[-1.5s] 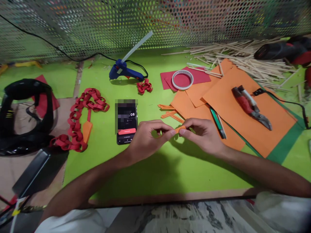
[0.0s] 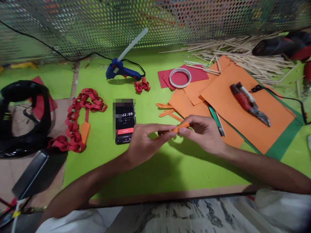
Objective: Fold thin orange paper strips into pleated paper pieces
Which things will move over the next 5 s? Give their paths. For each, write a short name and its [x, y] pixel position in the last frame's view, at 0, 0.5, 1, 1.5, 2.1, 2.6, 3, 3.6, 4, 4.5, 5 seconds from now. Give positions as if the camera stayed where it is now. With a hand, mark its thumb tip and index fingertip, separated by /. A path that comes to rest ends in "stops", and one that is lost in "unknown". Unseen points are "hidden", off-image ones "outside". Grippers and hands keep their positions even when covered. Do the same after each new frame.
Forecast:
orange paper strip: [177, 129] [176, 131] [175, 128] [177, 127] [175, 123] [174, 123] [169, 125] [168, 128] stops
left hand: [175, 134]/[176, 128] [176, 135]/[177, 129] [173, 133]/[173, 127] [172, 132]/[174, 127] [166, 130]/[167, 125] [163, 130]/[164, 125] [159, 129]/[161, 128] [160, 134]/[164, 129] [170, 147]/[177, 135] [175, 150]/[178, 136] [174, 149]/[176, 138]
right hand: [178, 130]/[182, 130] [179, 131]/[183, 133] [185, 123]/[186, 127] [187, 122]/[189, 126] [187, 118]/[189, 123] [187, 118]/[188, 121] [181, 122]/[182, 128] [178, 127]/[181, 129] [177, 127]/[181, 130] [180, 133]/[176, 132] [180, 141]/[177, 141]

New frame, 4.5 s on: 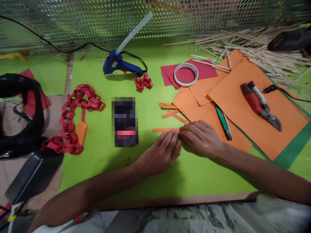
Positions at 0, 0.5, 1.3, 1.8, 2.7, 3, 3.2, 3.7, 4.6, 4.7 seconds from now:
left hand: [179, 154]/[181, 139] [177, 152]/[179, 141] [175, 152]/[168, 134] [171, 147]/[155, 132] [173, 149]/[173, 134] [174, 148]/[173, 133] [173, 147]/[171, 133] [164, 144]/[155, 133] [162, 133]/[165, 130] [162, 133]/[164, 129]
right hand: [184, 136]/[180, 135] [184, 144]/[180, 144] [179, 143]/[174, 135] [179, 143]/[175, 135] [179, 143]/[173, 134] [179, 142]/[175, 136] [180, 141]/[177, 136] [181, 140]/[181, 137] [182, 137]/[178, 132] [182, 136]/[176, 129]

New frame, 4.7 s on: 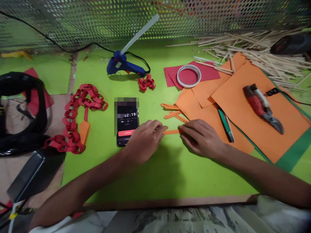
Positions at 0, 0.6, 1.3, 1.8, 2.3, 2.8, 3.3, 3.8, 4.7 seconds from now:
orange paper strip: [171, 132] [175, 136] [173, 136] [175, 138] [174, 137] [174, 136] [174, 139] [178, 139] [182, 139]
left hand: [164, 133]/[166, 129] [163, 136]/[167, 134] [164, 139]/[168, 137] [172, 157]/[177, 143] [171, 148]/[170, 134] [169, 135]/[171, 129] [169, 138]/[178, 134] [174, 142]/[179, 135] [177, 142]/[182, 137]
right hand: [184, 137]/[179, 130] [185, 141]/[180, 139] [183, 143]/[179, 137] [182, 150]/[183, 146] [182, 151]/[181, 146] [184, 141]/[182, 140] [189, 136]/[189, 132] [189, 146]/[187, 135] [190, 142]/[189, 135]

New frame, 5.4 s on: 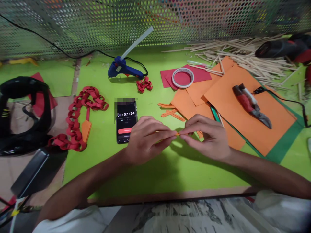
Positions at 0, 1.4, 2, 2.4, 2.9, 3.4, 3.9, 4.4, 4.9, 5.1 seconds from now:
orange paper strip: [177, 134] [171, 131] [171, 127] [172, 138] [168, 126] [169, 118] [167, 125] [170, 133] [172, 132] [173, 131]
left hand: [175, 137]/[177, 135] [166, 129]/[167, 131] [167, 128]/[169, 127] [174, 141]/[174, 142] [163, 128]/[162, 131] [167, 126]/[165, 113] [168, 127]/[166, 120] [170, 125]/[167, 117] [172, 136]/[170, 133] [174, 139]/[173, 134]
right hand: [183, 136]/[180, 133] [178, 135]/[178, 135] [183, 127]/[184, 125] [178, 140]/[176, 140] [189, 119]/[187, 118] [185, 122]/[185, 126] [177, 133]/[177, 121] [175, 139]/[177, 140] [175, 138]/[177, 139] [176, 137]/[179, 137]

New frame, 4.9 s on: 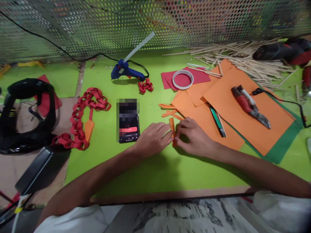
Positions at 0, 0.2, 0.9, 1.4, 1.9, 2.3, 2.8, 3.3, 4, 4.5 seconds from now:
orange paper strip: [173, 131] [173, 131] [176, 137] [175, 138] [176, 139] stops
left hand: [173, 136]/[171, 133] [174, 139]/[173, 134] [175, 146]/[176, 135] [177, 150]/[174, 133] [176, 148]/[175, 134] [173, 146]/[174, 134] stops
right hand: [175, 138]/[178, 139] [176, 136]/[179, 137] [176, 130]/[175, 124] [178, 129]/[172, 125] [177, 129]/[174, 125] [177, 130]/[173, 126] stops

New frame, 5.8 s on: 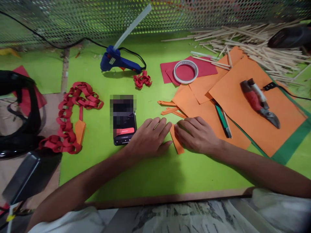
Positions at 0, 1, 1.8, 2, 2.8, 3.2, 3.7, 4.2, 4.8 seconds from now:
orange paper strip: [176, 140] [168, 136] [168, 136] [168, 135] [170, 133] stops
left hand: [172, 143]/[170, 123] [170, 138]/[170, 128] [169, 129]/[168, 129] [169, 128]/[168, 129] [171, 130]/[167, 129] [168, 132]/[168, 131] [165, 132]/[171, 129] [163, 133]/[170, 129] [162, 134]/[171, 128]

